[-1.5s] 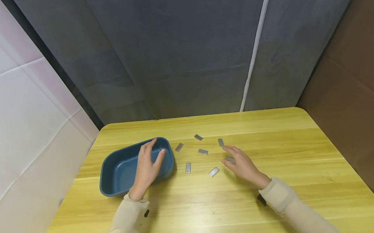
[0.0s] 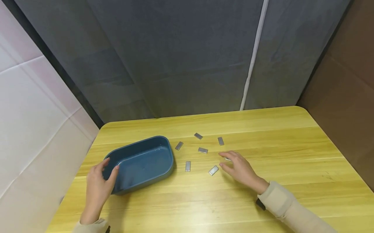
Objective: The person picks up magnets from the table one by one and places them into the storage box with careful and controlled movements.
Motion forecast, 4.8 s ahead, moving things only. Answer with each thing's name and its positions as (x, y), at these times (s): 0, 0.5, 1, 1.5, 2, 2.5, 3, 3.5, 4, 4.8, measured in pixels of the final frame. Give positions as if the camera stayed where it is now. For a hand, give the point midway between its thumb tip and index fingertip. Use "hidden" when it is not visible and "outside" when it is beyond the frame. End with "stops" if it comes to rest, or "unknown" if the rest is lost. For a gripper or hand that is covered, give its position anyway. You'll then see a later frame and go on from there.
left hand: (106, 163) (99, 170) (97, 175) (97, 179) (98, 180) (98, 179) (97, 181) stops
right hand: (211, 159) (209, 160) (206, 163) (205, 164) (206, 162) (205, 161) (204, 161) (205, 165) (206, 167) (206, 170)

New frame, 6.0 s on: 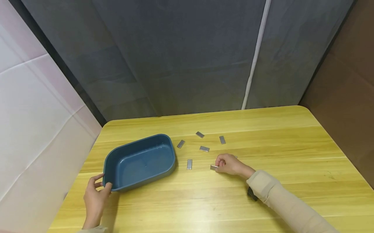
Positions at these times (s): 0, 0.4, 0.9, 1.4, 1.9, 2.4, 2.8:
small silver rectangular magnet: (214, 168) (215, 166) (215, 165) (213, 165) (207, 162) (197, 159) (190, 158)
right hand: (208, 168) (208, 167) (209, 165) (208, 165) (201, 162) (191, 160) (184, 159)

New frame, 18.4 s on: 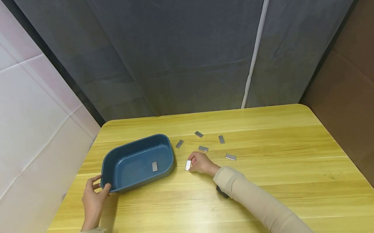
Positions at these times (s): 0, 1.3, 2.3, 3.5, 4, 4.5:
small silver rectangular magnet: (188, 165) (190, 164) (190, 161) (181, 159) (174, 160) (169, 161)
right hand: (181, 165) (183, 162) (183, 160) (174, 157) (167, 158) (162, 159)

